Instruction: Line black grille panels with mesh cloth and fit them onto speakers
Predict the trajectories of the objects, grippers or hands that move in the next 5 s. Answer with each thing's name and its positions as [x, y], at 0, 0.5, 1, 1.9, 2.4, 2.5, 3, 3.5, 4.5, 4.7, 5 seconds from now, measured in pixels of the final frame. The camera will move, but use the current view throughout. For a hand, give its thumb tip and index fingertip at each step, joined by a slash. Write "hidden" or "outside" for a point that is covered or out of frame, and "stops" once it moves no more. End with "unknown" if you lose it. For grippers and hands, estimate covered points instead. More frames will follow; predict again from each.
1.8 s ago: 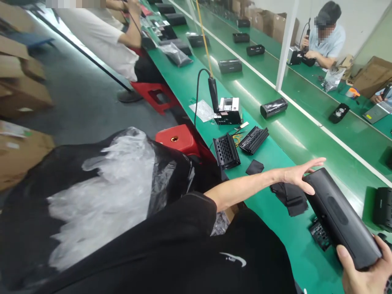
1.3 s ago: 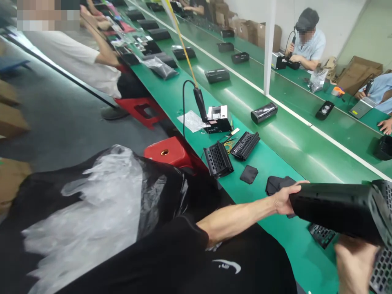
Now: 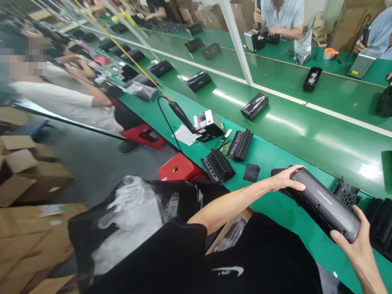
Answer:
black cylindrical speaker: [325, 204] [358, 144] [365, 151] stops
black grille panel: [346, 194] [346, 194] [346, 194] [322, 239] [338, 246] [338, 246] [338, 246] [338, 246] [338, 246] [338, 246] [337, 243]
black mesh cloth: hidden hidden hidden [298, 185] [305, 201] [305, 203] [309, 222] [318, 234] [317, 247] [317, 241] [316, 239]
right hand: [330, 227]/[352, 209] [373, 143]/[352, 148] [344, 218]/[353, 230] [332, 255]/[338, 256] [311, 204]/[307, 203] [309, 204]/[306, 204] [324, 225]/[316, 224] [326, 242]/[322, 243] [330, 278]/[328, 269] [323, 268]/[321, 261] [329, 261]/[337, 258]

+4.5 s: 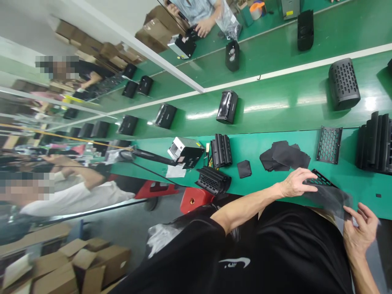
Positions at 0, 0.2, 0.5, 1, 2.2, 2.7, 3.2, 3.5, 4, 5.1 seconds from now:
black grille panel: [322, 180] [322, 180] [327, 188] [328, 194] [312, 209] [305, 205] [301, 206] [298, 204] [296, 202] [273, 189]
black mesh cloth: [328, 197] [328, 191] [327, 190] [330, 191] [326, 189] [323, 187] [323, 188] [322, 187] [322, 188] [310, 181]
left hand: [309, 187]/[316, 192] [305, 183]/[314, 188] [313, 178]/[314, 167] [316, 180]/[314, 169] [309, 177]/[312, 164] [304, 172]/[309, 163] [303, 170]/[308, 164] [303, 169]/[307, 164] [302, 167]/[306, 163] [286, 162]/[293, 157]
right hand: [348, 215]/[344, 209] [341, 210]/[338, 205] [344, 202]/[352, 196] [353, 196]/[356, 190] [347, 186]/[350, 185] [343, 189]/[349, 189] [344, 190]/[356, 196] [343, 191]/[357, 195] [343, 188]/[354, 191] [333, 181]/[343, 184]

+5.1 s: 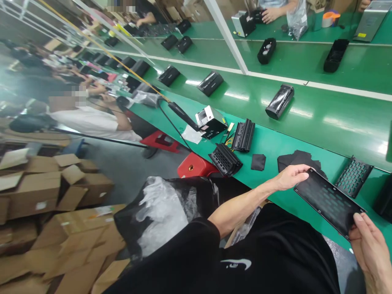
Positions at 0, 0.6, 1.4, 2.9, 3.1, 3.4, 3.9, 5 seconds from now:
black cylindrical speaker: [280, 101] [280, 101] [280, 101] [333, 163] [337, 167] [344, 172] [346, 173] [352, 181]
black grille panel: [328, 203] [309, 186] [276, 139] [317, 173] [322, 176] [328, 178] [328, 179] [345, 205]
black mesh cloth: [328, 204] [306, 185] [271, 136] hidden hidden hidden hidden hidden
left hand: [313, 177]/[316, 173] [278, 160]/[290, 157] [259, 141]/[272, 135] [307, 167]/[323, 159] [313, 171]/[329, 160] [322, 173]/[338, 166] [328, 171]/[336, 160] [308, 182]/[322, 165]
right hand: [353, 214]/[357, 221] [330, 193]/[334, 199] [301, 115]/[305, 122] unknown

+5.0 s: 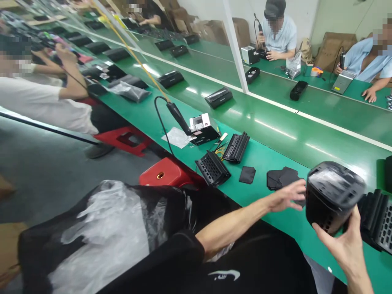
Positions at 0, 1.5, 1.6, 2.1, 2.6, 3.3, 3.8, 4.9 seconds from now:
black cylindrical speaker: [333, 197] [340, 145] [338, 148] [349, 153] stops
black grille panel: [328, 220] [341, 140] [340, 144] [351, 152] stops
black grille panel: hidden [332, 193] [332, 193] [332, 193] [332, 193] [324, 197] [322, 196] [320, 209]
black mesh cloth: hidden [298, 190] [297, 189] [292, 190] [315, 217] [320, 199] [319, 198] [318, 214]
left hand: [298, 195]/[309, 182] [284, 185]/[281, 185] [283, 186]/[282, 187] [282, 185]/[283, 186] [313, 204]/[314, 201] [326, 187]/[331, 185] [315, 185]/[308, 183] [310, 198]/[303, 193]
right hand: [313, 220]/[347, 194] [349, 147]/[334, 152] [340, 155]/[331, 162] [303, 201]/[302, 205] [327, 215]/[315, 217] [323, 212]/[323, 218] [338, 218]/[328, 221] [324, 241]/[320, 242]

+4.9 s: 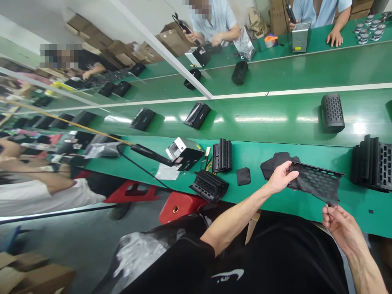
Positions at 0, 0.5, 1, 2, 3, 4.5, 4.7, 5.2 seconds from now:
black grille panel: [315, 180] [316, 181] [307, 187] [307, 188] [310, 187] [318, 195] stops
black mesh cloth: [316, 184] [317, 185] [309, 191] [307, 193] [311, 191] [317, 196] stops
left hand: [301, 173]/[297, 171] [300, 175]/[297, 172] [296, 186]/[293, 180] [324, 202]/[321, 200] [301, 180]/[298, 181] [303, 183]/[304, 176] [305, 185]/[305, 178] [309, 183]/[305, 179]
right hand: [328, 207]/[327, 207] [330, 207]/[335, 215] [324, 201]/[328, 204] [331, 225]/[337, 217] [322, 186]/[324, 192] [336, 195]/[342, 197] [335, 197]/[339, 194] [334, 195]/[336, 193]

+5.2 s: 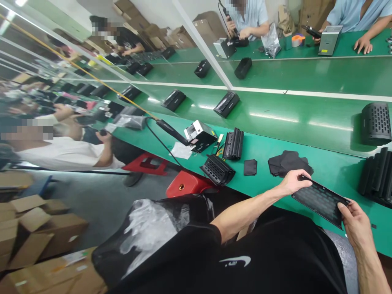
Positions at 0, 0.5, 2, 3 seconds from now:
black grille panel: [321, 201] [323, 199] [325, 199] [338, 176]
black mesh cloth: [320, 202] [322, 199] [325, 200] [336, 177]
left hand: [314, 185]/[310, 181] [310, 180]/[307, 176] [311, 179]/[311, 174] [314, 179]/[326, 165]
right hand: [338, 202]/[339, 200] [342, 204]/[347, 207] [348, 209]/[351, 210] [368, 193]/[364, 193]

